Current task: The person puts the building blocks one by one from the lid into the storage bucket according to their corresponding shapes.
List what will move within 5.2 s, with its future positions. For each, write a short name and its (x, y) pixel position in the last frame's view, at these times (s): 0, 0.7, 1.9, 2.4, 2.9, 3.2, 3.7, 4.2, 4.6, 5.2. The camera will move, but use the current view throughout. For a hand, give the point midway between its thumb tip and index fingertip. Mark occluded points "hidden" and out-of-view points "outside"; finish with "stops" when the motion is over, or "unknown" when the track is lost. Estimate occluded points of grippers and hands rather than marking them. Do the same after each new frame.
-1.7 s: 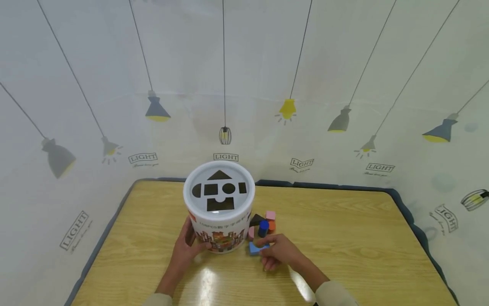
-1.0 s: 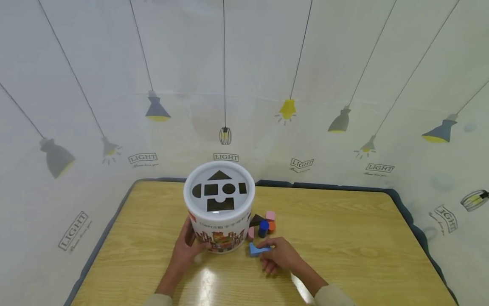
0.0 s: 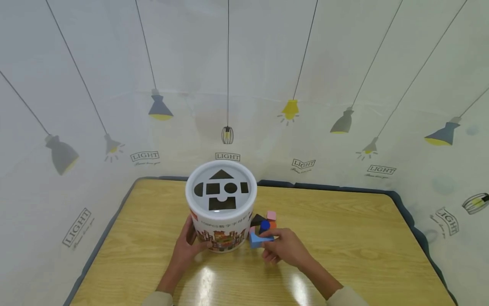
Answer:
light blue arch block: (261, 241) (260, 228) (248, 216) (238, 212) (229, 206) (223, 204) (221, 203) (219, 201) hidden hidden
right hand: (260, 237) (260, 226) (250, 214) (241, 210) (233, 205) (226, 202) (223, 201) (221, 200) (221, 203) (228, 198)

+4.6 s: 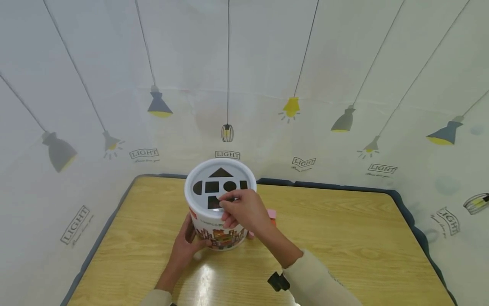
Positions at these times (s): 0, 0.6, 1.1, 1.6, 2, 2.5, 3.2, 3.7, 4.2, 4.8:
right hand: (221, 202) (228, 197) (244, 192) (259, 190) (268, 198) (272, 209) (271, 218) (270, 221) (271, 222) (273, 216)

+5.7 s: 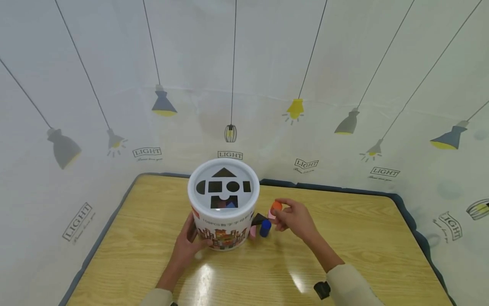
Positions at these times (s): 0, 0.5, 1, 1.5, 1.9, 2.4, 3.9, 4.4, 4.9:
orange cylinder block: (277, 207) (272, 201) (268, 197) (265, 192) (266, 187) (253, 186) (234, 182) hidden hidden
right hand: (272, 202) (267, 196) (263, 192) (262, 188) (261, 183) (250, 183) (231, 180) (234, 182) (240, 178)

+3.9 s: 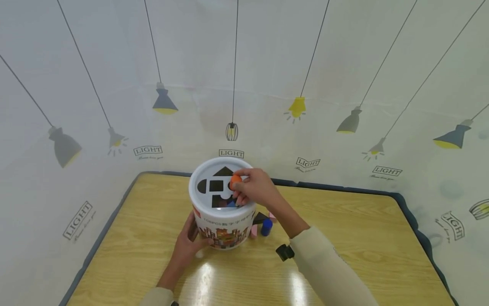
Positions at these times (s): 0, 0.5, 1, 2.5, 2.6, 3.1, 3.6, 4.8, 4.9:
pink cube block: (273, 218) (273, 218) (273, 218) (273, 218) (273, 218) (273, 218) (274, 214) (276, 207) (275, 206)
right hand: (233, 179) (235, 182) (242, 177) (272, 194) (273, 196) (274, 203) (274, 209) (271, 203) (271, 202)

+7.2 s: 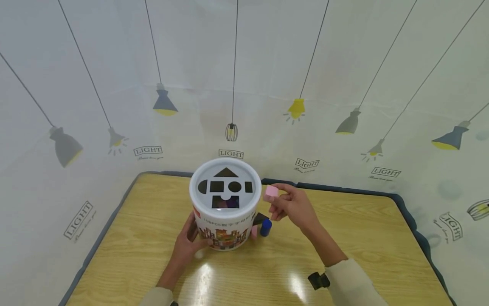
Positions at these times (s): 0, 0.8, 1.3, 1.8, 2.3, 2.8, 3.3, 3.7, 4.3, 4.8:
pink cube block: (271, 193) (261, 188) (248, 186) (237, 186) (227, 185) (224, 184) (219, 182) hidden hidden hidden
right hand: (266, 191) (256, 185) (246, 184) (234, 184) (225, 185) (223, 185) (218, 183) (220, 181) (220, 180) (229, 178)

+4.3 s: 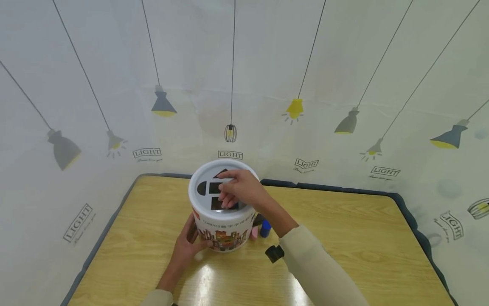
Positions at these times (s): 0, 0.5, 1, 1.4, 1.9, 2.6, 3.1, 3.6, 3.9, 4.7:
right hand: (219, 181) (228, 179) (240, 181) (253, 183) (265, 189) (268, 206) (267, 215) (265, 221) stops

